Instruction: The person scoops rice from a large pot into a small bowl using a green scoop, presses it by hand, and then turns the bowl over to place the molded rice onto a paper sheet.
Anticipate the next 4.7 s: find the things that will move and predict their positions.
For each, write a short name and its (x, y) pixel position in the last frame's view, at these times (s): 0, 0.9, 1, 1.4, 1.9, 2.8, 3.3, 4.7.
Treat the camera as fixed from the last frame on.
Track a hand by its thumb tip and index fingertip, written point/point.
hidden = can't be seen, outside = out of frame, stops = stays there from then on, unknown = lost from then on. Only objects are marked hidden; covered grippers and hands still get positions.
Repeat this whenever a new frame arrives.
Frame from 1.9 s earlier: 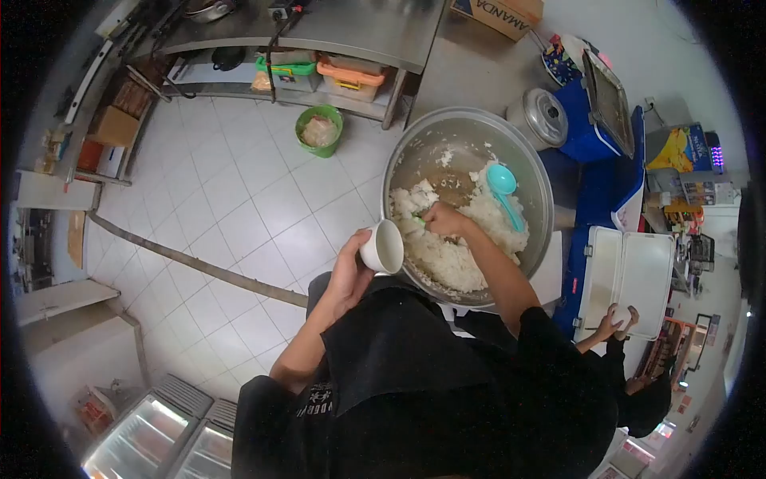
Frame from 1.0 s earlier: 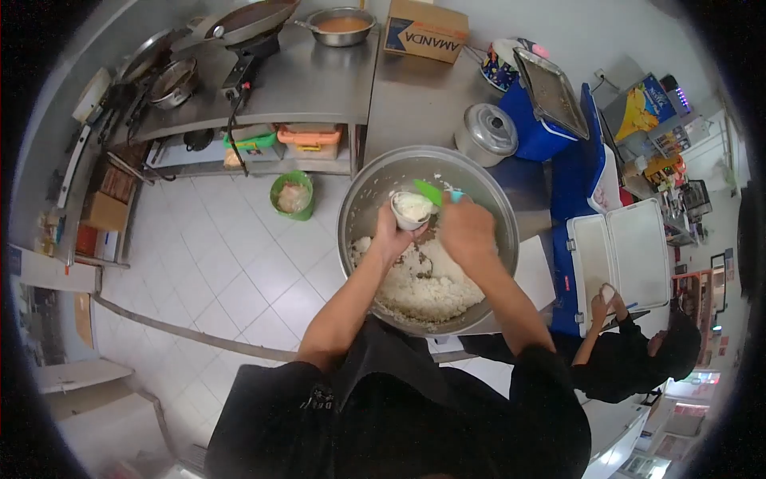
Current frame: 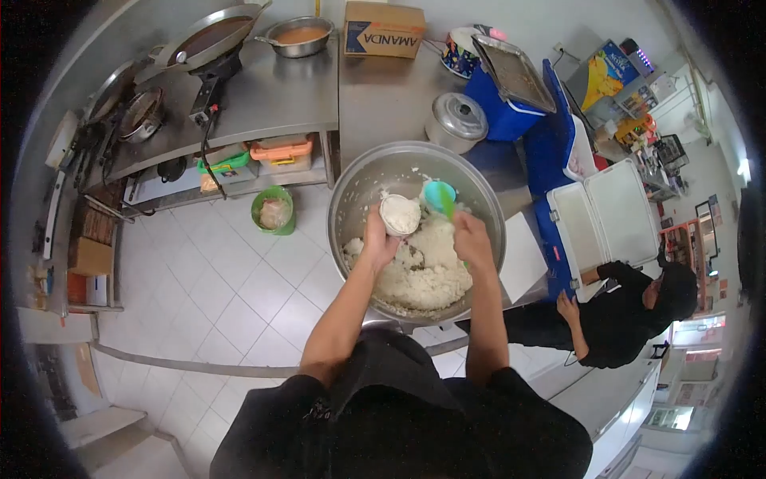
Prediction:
small white bowl: (400, 216) (530, 249) (536, 257) (543, 248) (340, 264) (329, 289) stops
green rice scoop: (445, 199) (527, 315) (517, 335) (511, 373) (471, 262) (439, 220) (393, 244) hidden
left hand: (382, 198)/(400, 193) (523, 230)/(534, 230) (535, 243)/(540, 243) (550, 258)/(552, 238) (314, 253)/(331, 242) (308, 262)/(334, 270) (305, 265)/(334, 270) (302, 269)/(331, 269)
right hand: (445, 224)/(441, 224) (531, 326)/(537, 316) (522, 345)/(523, 342) (511, 379)/(524, 375) (489, 272)/(485, 266) (443, 229)/(445, 228) (403, 261)/(403, 257) (390, 265)/(395, 267)

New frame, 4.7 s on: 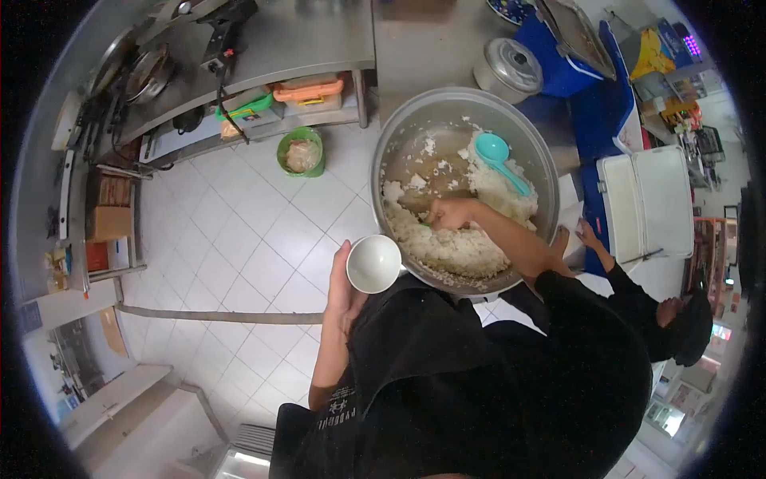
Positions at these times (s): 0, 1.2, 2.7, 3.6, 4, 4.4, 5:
small white bowl: (373, 263) (431, 155) (402, 138) (441, 172) (573, 241) (574, 213) (488, 260)
green rice scoop: hidden (499, 169) (479, 154) (464, 167) (570, 294) (512, 369) (566, 248)
left hand: (342, 239)/(375, 237) (409, 137)/(436, 131) (384, 124)/(408, 115) (423, 149)/(446, 147) (566, 216)/(581, 218) (583, 217)/(581, 200) (489, 247)/(480, 231)
right hand: (435, 226)/(441, 228) (510, 185)/(511, 166) (515, 178)/(504, 156) (485, 190)/(476, 174) (571, 307)/(580, 298) (511, 372)/(512, 374) (579, 270)/(578, 252)

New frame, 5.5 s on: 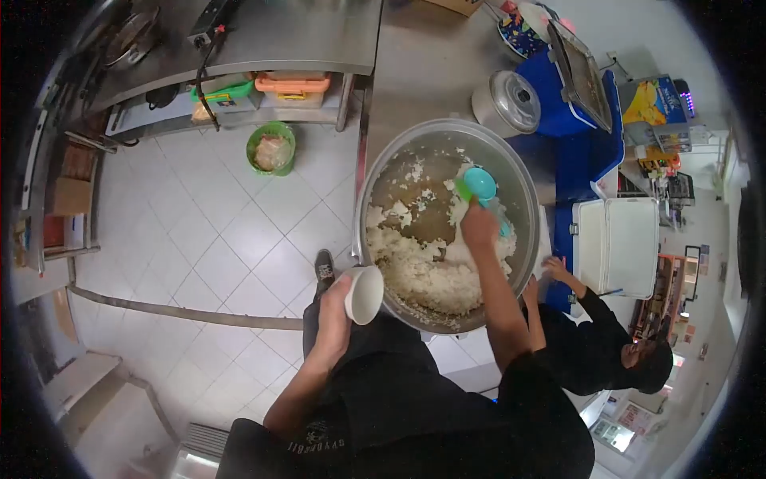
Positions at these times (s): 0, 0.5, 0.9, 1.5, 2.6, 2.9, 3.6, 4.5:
small white bowl: (364, 295) (369, 292) (369, 295) (364, 301) (377, 251) (433, 208) (437, 218) (484, 237)
green rice scoop: (464, 190) (414, 181) (444, 189) (423, 229) (442, 233) (449, 209) (462, 227) (539, 305)
left hand: (336, 272)/(362, 270) (345, 270)/(367, 268) (347, 273)/(366, 270) (340, 278)/(361, 271) (364, 235)/(364, 224) (425, 184)/(446, 189) (425, 194)/(442, 195) (473, 216)/(496, 216)
right hand: (464, 209)/(468, 203) (433, 199)/(436, 203) (456, 217)/(459, 220) (426, 233)/(428, 237) (460, 236)/(462, 243) (452, 236)/(464, 219) (471, 252)/(471, 229) (538, 325)/(553, 319)

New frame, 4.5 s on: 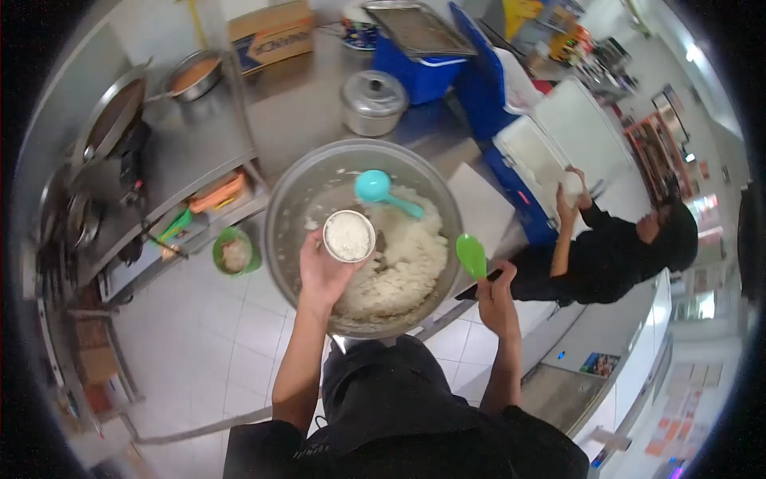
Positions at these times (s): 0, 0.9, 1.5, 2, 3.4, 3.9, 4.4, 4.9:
small white bowl: (348, 236) (511, 194) (286, 325) (290, 331) stops
green rice scoop: (473, 257) (504, 367) (400, 216) (363, 247) (314, 213) (328, 269) (324, 279) (330, 267)
left hand: (324, 227)/(350, 212) (520, 195)/(510, 174) (253, 328)/(269, 310) (262, 320)/(285, 313) stops
right hand: (485, 276)/(498, 261) (504, 369)/(509, 373) (414, 224)/(416, 220) (371, 254)/(376, 250) (335, 215)/(330, 204) (348, 264)/(343, 258) (340, 265)/(338, 263) (349, 259)/(342, 254)

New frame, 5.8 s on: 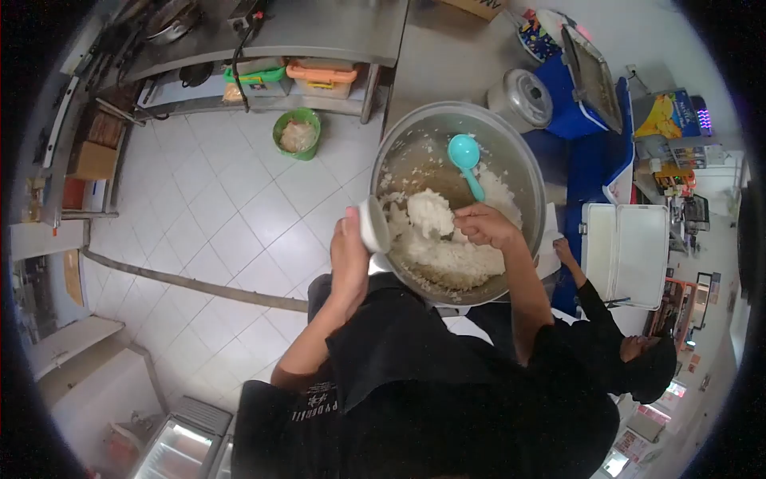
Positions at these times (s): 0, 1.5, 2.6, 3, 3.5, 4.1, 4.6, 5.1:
small white bowl: (373, 225) (407, 184) (447, 192) (471, 196) (569, 263) (575, 243) (361, 243) (359, 235)
green rice scoop: (440, 214) (465, 213) (463, 194) (480, 207) (540, 331) (522, 357) (514, 226) hidden
left hand: (349, 205)/(372, 207) (394, 153)/(409, 160) (443, 168)/(456, 172) (466, 174)/(479, 177) (572, 246)/(577, 249) (586, 244)/(575, 221) (333, 216)/(356, 211) (347, 201)/(368, 217)
right hand: (457, 226)/(453, 228) (478, 228)/(467, 222) (477, 213)/(472, 202) (478, 222)/(474, 218) (539, 340)/(534, 336) (526, 365)/(522, 363) (517, 237)/(517, 240) (482, 225)/(487, 224)

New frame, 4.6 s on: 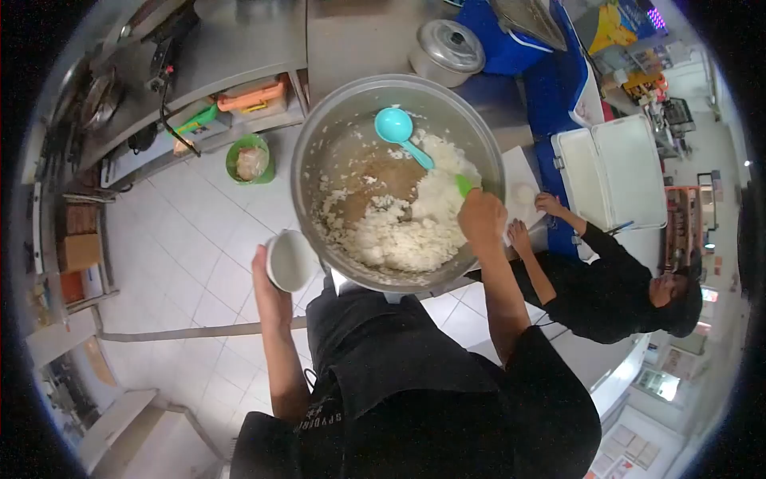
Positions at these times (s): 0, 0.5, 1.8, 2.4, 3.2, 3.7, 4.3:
small white bowl: (291, 260) (285, 254) (275, 230) (362, 172) (368, 186) (355, 155) (532, 198)
green rice scoop: (464, 186) hidden hidden (369, 173) (378, 190) (495, 249) (494, 331)
left hand: (253, 244)/(279, 230) (263, 225)/(291, 232) (243, 221)/(269, 214) (347, 146)/(370, 152) (351, 166)/(375, 165) (334, 140)/(356, 128) (529, 177)/(530, 178)
right hand: (470, 197)/(473, 199) (437, 194)/(444, 191) (381, 208)/(383, 214) (388, 200)/(391, 174) (396, 207)/(386, 198) (495, 271)/(510, 255) (492, 336)/(494, 337)

